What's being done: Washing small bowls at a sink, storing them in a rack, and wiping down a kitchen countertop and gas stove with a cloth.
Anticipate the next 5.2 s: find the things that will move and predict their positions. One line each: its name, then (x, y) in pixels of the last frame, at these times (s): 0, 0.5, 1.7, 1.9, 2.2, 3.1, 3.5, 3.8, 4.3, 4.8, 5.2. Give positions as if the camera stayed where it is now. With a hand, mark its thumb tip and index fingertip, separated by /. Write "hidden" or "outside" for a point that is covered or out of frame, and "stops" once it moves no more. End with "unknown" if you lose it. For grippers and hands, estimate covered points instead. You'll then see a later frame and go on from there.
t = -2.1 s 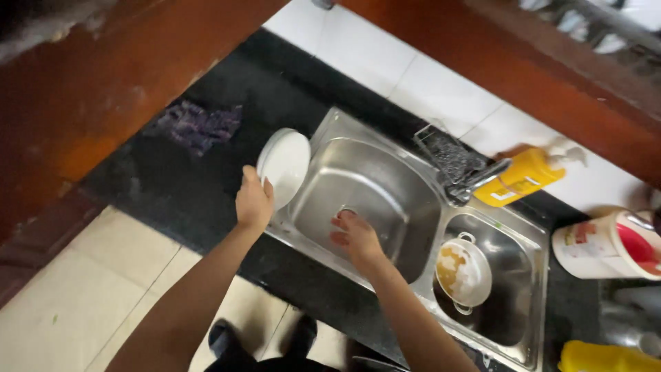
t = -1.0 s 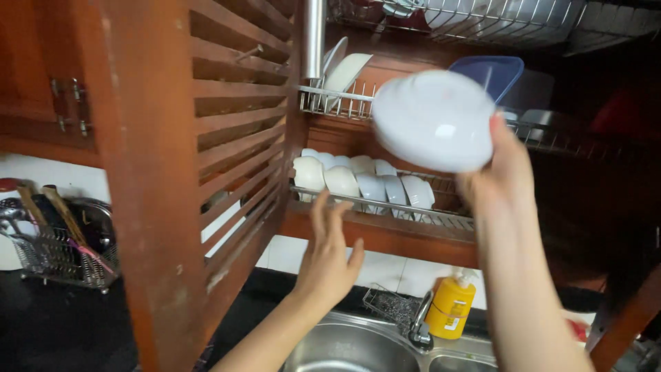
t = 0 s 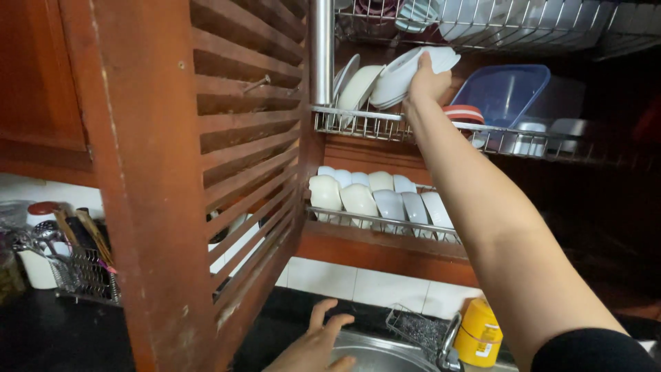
stack of white plates: (411, 75) (418, 73) (385, 99) (385, 99) (385, 99) hidden hidden hidden hidden hidden hidden
louvered wooden cabinet door: (212, 170) (212, 170) (212, 170) (212, 170) (212, 170) (400, 246) (432, 257) (432, 257) hidden hidden hidden
wooden cabinet door: hidden hidden hidden hidden hidden (660, 321) (491, 262) hidden hidden hidden hidden
right hand: (427, 55)/(430, 64) (444, 57)/(443, 64) (389, 60)/(429, 57) (382, 72)/(391, 67) (397, 78)/(418, 57) outside outside outside outside outside outside/(202, 348)

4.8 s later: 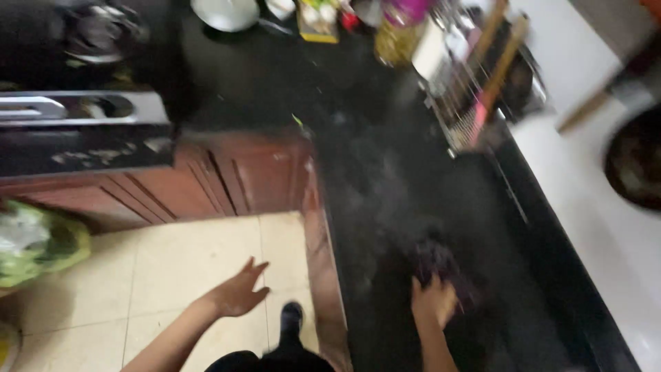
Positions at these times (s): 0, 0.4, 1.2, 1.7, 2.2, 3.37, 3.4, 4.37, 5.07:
purple patterned cloth: (442, 271) (441, 257) (255, 60) (251, 94) (201, 38) (369, 109) (381, 123) (369, 173) (337, 64)
left hand: (263, 292)/(264, 265) (283, 228)/(283, 211) (152, 88)/(160, 73) (156, 61)/(156, 48) (157, 62)/(157, 48) (160, 60)/(161, 46) (160, 60)/(162, 45) (275, 136)/(284, 115) (294, 133)/(301, 109)
right hand: (419, 280)/(432, 279) (436, 264)/(459, 242) (266, 54)/(267, 55) (231, 96)/(256, 88) (186, 64)/(191, 53) (360, 116)/(367, 110) (371, 128)/(379, 122) (365, 181)/(375, 176) (334, 91)/(333, 73)

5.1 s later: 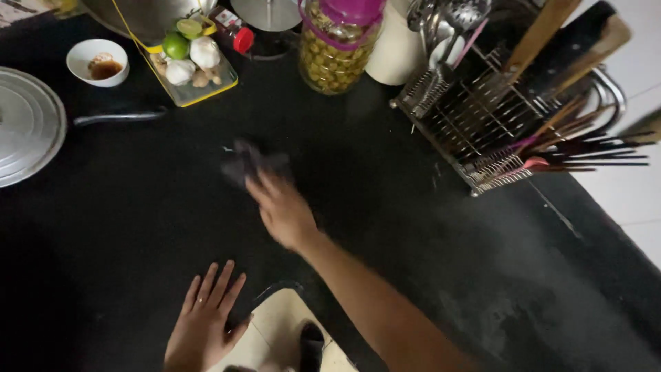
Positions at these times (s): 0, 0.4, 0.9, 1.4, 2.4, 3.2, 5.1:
purple patterned cloth: (255, 168) (418, 179) (491, 240) (423, 341) outside outside outside
left hand: (249, 320)/(238, 275) (246, 322)/(238, 278) (249, 313)/(238, 271) (258, 327)/(255, 271) (438, 341)/(440, 307) (429, 329)/(436, 300) outside
right hand: (270, 207)/(253, 180) (386, 195)/(401, 176) (476, 252)/(479, 241) outside/(431, 353) outside outside outside

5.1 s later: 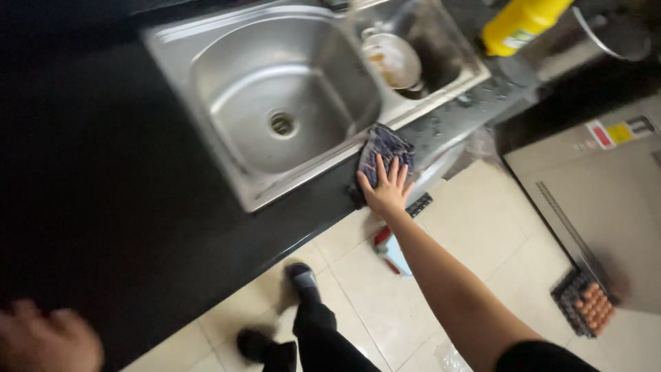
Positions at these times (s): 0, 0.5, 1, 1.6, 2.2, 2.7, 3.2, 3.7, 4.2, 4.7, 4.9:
purple patterned cloth: (383, 157) (483, 100) (464, 84) (305, 194) (202, 71) (264, 174) (361, 101) (302, 80) (320, 67) (305, 82) (314, 74)
right hand: (358, 177)/(378, 159) (462, 96)/(483, 97) (455, 104)/(453, 86) (319, 216)/(297, 205) (189, 61)/(192, 52) (281, 195)/(272, 187) (355, 93)/(356, 93) (357, 4)/(355, 6) (338, 30)/(336, 27) (327, 73)/(308, 54) (308, 98)/(320, 95)

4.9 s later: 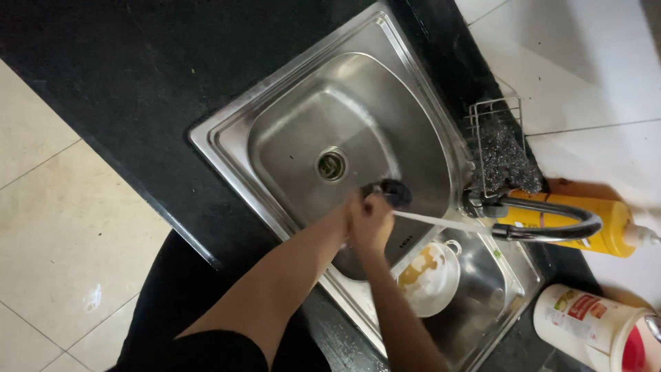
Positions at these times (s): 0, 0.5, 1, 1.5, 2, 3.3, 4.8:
purple patterned cloth: (388, 194) (386, 194) (377, 199) (383, 211) (400, 208) (384, 169) (388, 192)
left hand: (383, 167)/(363, 169) (385, 202)/(382, 200) (378, 217)/(371, 178) (377, 197)/(371, 185) (403, 195)/(397, 180) (393, 206)/(400, 186) (392, 164)/(407, 164)
right hand: (358, 191)/(365, 206) (399, 177)/(398, 179) (390, 191)/(394, 212) (411, 204)/(420, 193) (403, 209)/(421, 196) (408, 187)/(412, 184) (402, 216)/(429, 192)

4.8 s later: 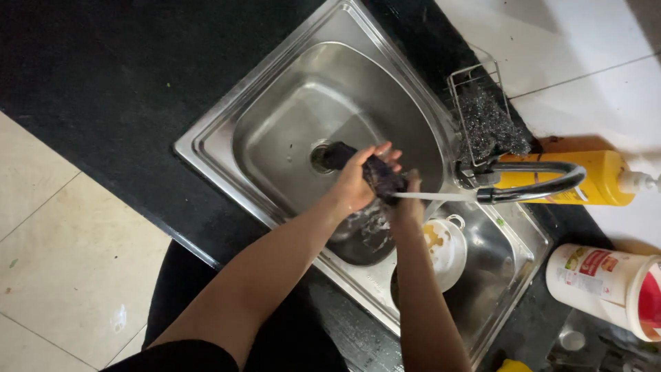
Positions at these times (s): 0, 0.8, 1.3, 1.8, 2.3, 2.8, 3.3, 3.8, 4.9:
purple patterned cloth: (374, 174) (356, 163) (358, 171) (365, 193) (387, 169) (387, 193) (397, 176) (375, 189) (367, 169)
left hand: (374, 145)/(388, 143) (395, 164)/(402, 172) (376, 142)/(374, 168) (380, 149)/(385, 164) (374, 151)/(366, 155) (392, 165)/(390, 178) (403, 160)/(400, 165) (385, 170)/(383, 180) (374, 196)/(362, 198)
right hand: (392, 196)/(415, 167) (385, 172)/(390, 170) (373, 198)/(383, 166) (359, 213)/(361, 195) (389, 155)/(396, 162) (404, 220)/(399, 201) (461, 195)/(467, 189) (466, 179)/(469, 175) (368, 140)/(368, 156)

